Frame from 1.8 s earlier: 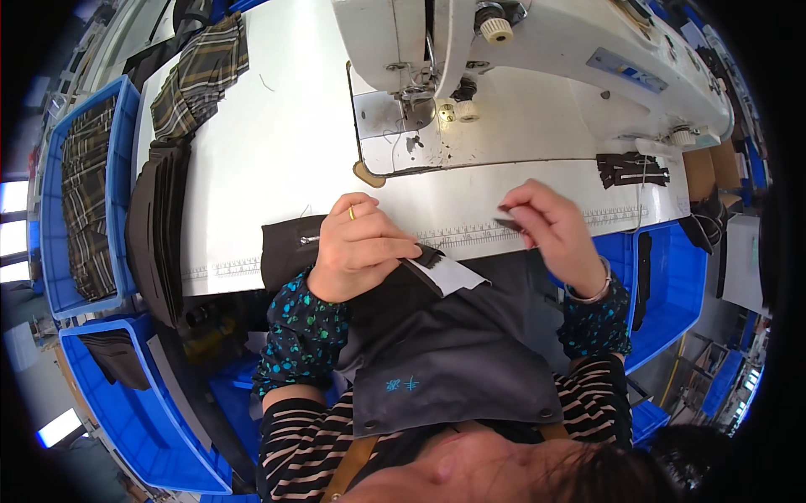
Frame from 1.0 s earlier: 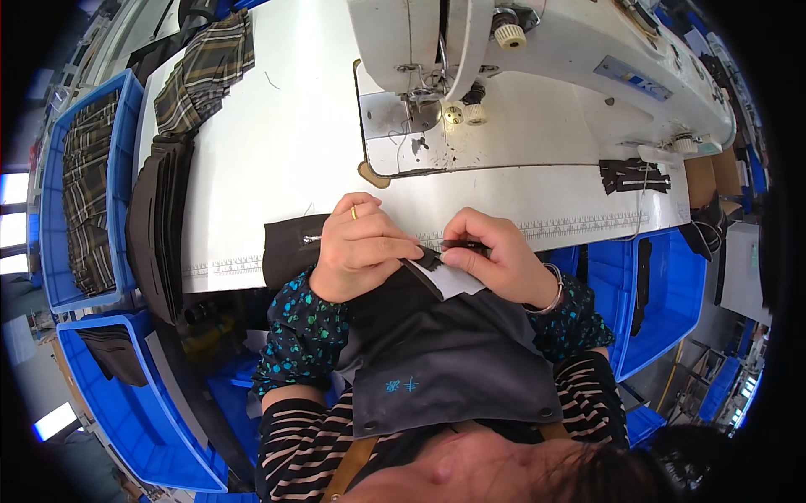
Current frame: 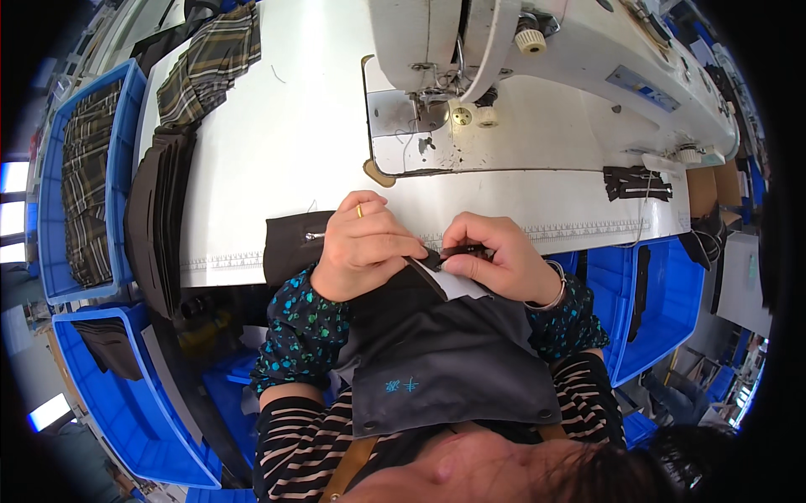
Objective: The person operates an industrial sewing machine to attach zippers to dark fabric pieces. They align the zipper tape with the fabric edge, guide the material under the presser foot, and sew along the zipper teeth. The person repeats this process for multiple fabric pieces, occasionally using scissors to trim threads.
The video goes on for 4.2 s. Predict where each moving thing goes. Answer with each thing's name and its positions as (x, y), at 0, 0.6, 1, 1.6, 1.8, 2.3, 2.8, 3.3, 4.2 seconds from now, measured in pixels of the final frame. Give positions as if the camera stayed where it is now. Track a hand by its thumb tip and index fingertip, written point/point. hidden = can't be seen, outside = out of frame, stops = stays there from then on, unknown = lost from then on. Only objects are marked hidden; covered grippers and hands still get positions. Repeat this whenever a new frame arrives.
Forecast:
dark fabric panel with sewn zipper: (383, 277) (386, 278) (386, 266) (389, 259) (392, 259) (397, 256) (404, 252) (683, 306) hidden
red and black thread snips: (466, 250) (450, 242) (488, 213) (532, 176) (544, 167) (601, 143) stops
left hand: (401, 247)/(418, 253) (417, 257)/(416, 247) (428, 227)/(426, 213) (415, 210)/(427, 213) (418, 211)/(417, 210) (420, 210)/(418, 207) (420, 215)/(422, 212) (388, 222)/(390, 210) (384, 226)/(384, 221)
right hand: (444, 267)/(448, 253) (457, 229)/(443, 240) (466, 204)/(435, 217) (462, 214)/(432, 211) (534, 168)/(538, 157) (453, 244)/(445, 198) (449, 249)/(443, 226) (711, 332)/(712, 332) (650, 191)/(649, 174)

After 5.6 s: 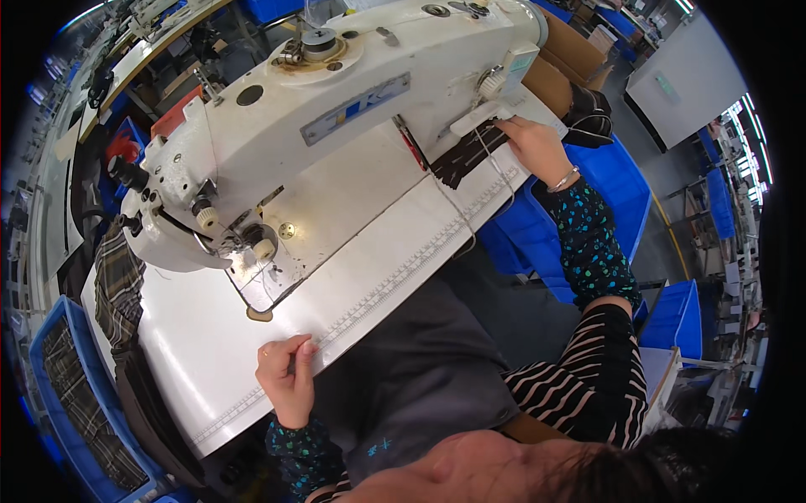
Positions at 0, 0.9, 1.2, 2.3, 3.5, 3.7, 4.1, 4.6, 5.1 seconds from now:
dark zipper with metal teeth: hidden (499, 144) (481, 148) (403, 273) (319, 332) (323, 326) stops
plaid fabric piece: hidden hidden hidden hidden hidden hidden hidden (114, 271) (89, 310)
left hand: (307, 343)/(307, 340) (314, 342)/(308, 339) (312, 344)/(308, 340) (319, 337)/(322, 332) (293, 307)/(303, 306) (304, 306)/(303, 292) (239, 259)/(217, 238) (154, 261)/(142, 254) (83, 330)/(75, 325)
right hand: (511, 136)/(498, 125) (521, 129)/(515, 121) (499, 132)/(494, 124) (408, 278)/(391, 269) (327, 327)/(314, 329) (337, 323)/(321, 325) (329, 307)/(309, 303) stops

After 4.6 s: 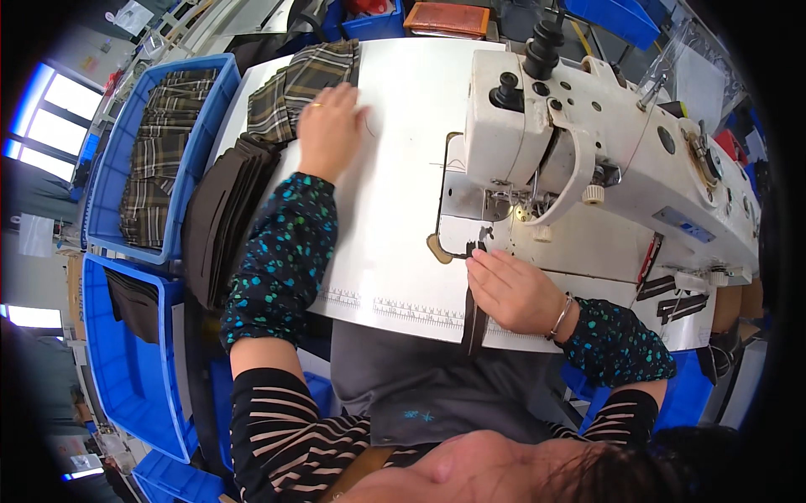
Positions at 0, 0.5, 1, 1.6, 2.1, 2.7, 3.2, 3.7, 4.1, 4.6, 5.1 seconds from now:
dark zipper with metal teeth: (476, 299) (473, 300) (487, 329) (505, 293) (507, 289) (511, 286) (513, 265) (511, 302) (508, 338) (483, 284) (486, 280)
plaid fabric piece: (315, 78) (251, 86) (452, 296) (477, 284) (480, 283) (488, 275) (483, 252) (496, 261) (494, 264) (494, 278) (499, 280)
left hand: (363, 106)/(356, 90) (228, 95)/(223, 85) (417, 301)/(425, 281) (446, 255)/(470, 223) (457, 262)/(477, 225) (466, 245)/(484, 210) (440, 330)/(466, 310) (455, 310)/(474, 279) (469, 271)/(483, 224) (465, 274)/(475, 219) (463, 276)/(481, 226)
right hand: (485, 294)/(475, 278) (483, 292)/(474, 277) (488, 291)/(478, 272) (503, 265)/(488, 243) (505, 250)/(496, 229) (507, 236)/(494, 221) (486, 313)/(481, 299) (480, 351)/(483, 330) (496, 323)/(495, 310) (493, 269)/(490, 248) (497, 263)/(491, 241)

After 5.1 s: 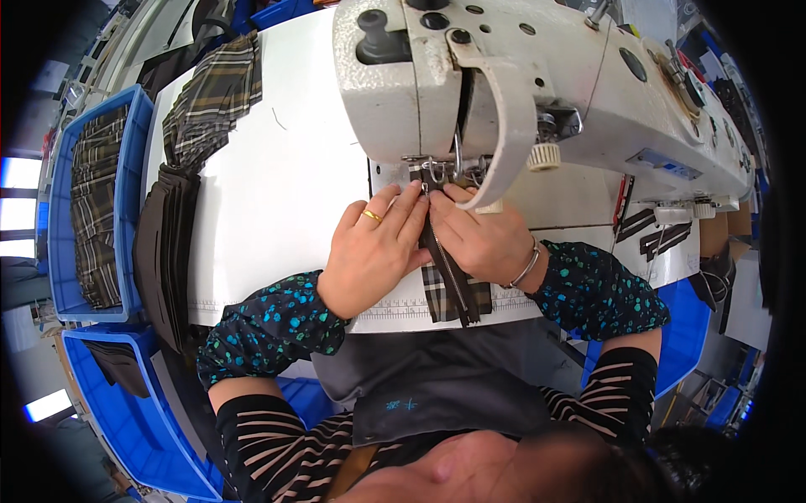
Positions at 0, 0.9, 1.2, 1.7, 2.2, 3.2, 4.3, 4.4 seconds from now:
dark zipper with metal teeth: (442, 254) (442, 249) (441, 248) (440, 248) (446, 251) (441, 233) stops
plaid fabric piece: (456, 251) (455, 254) (457, 253) (457, 253) (458, 253) (467, 232) stops
left hand: (417, 254)/(423, 198) (428, 262)/(420, 197) (437, 278)/(420, 198) (437, 282)/(418, 194) (438, 281)/(423, 198) (433, 316)/(447, 268) (431, 315)/(447, 295) (431, 317)/(446, 295)
right hand: (450, 234)/(438, 211) (453, 229)/(442, 198) (455, 242)/(439, 198) (451, 260)/(435, 198) (453, 260)/(441, 205) (472, 309)/(465, 288) (449, 332)/(450, 315) (449, 333)/(451, 317)

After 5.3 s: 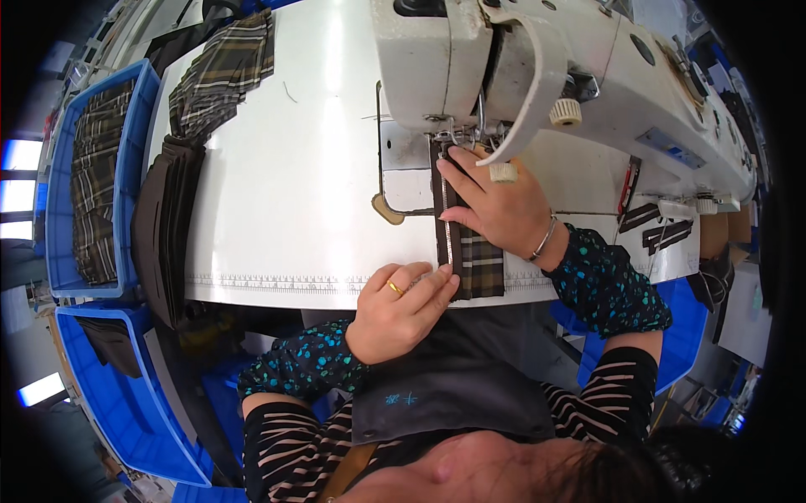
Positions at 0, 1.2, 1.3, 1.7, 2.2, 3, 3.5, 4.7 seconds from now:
dark zipper with metal teeth: (446, 216) (442, 218) (443, 218) (440, 221) (440, 268) (442, 231) (445, 231) (447, 222)
plaid fabric piece: (476, 239) (466, 238) (466, 238) (468, 240) (480, 269) (483, 271) stops
dark fabric panel with slit: (157, 226) (151, 223) (149, 219) (166, 232) (406, 277) (410, 262) (409, 263) (400, 232)
left hand: (434, 298)/(454, 277) (155, 236)/(153, 230) (151, 238)/(150, 231) (198, 245)/(195, 209) (437, 201)/(440, 169) (416, 182)/(426, 160) (415, 193)/(436, 152) (424, 200)/(430, 163)
right hand: (448, 217)/(443, 164) (446, 239)/(443, 162) (445, 239)/(442, 161) (445, 242)/(443, 163) (439, 243)/(455, 185) (443, 243)/(456, 189) (445, 246)/(452, 187) (454, 242)/(459, 184)

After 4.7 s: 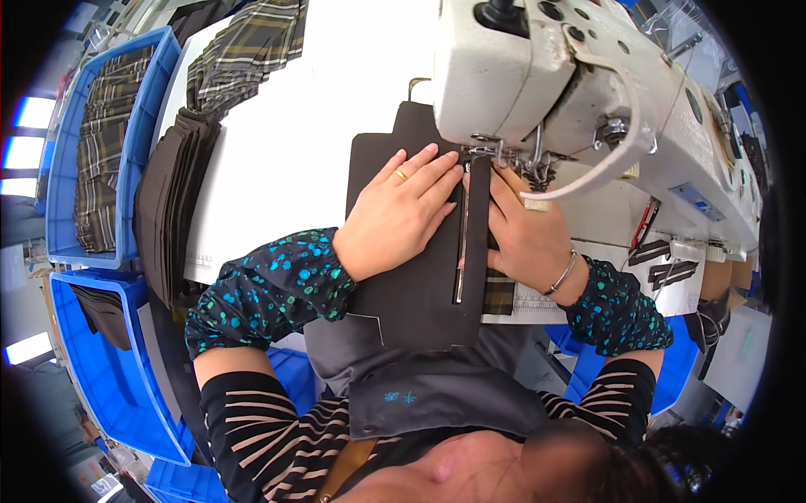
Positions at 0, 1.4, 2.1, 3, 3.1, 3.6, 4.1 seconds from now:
plaid fabric piece: (499, 289) (500, 290) (499, 282) (500, 276) (500, 274) (500, 278) (503, 237)
dark fabric panel with slit: (419, 239) (421, 241) (419, 239) (420, 235) (420, 232) (418, 232) (415, 222)
left hand: (445, 208)/(457, 171) (444, 205)/(462, 172) (454, 214)/(458, 175) (453, 206)/(458, 168) (451, 199)/(459, 165) (448, 231)/(456, 187) (421, 325)/(447, 296)
right hand: (469, 253)/(481, 196) (473, 253)/(477, 186) (472, 241)/(476, 182) (467, 236)/(477, 177) (468, 233)/(479, 175) (474, 239)/(479, 191) (488, 310)/(493, 299)

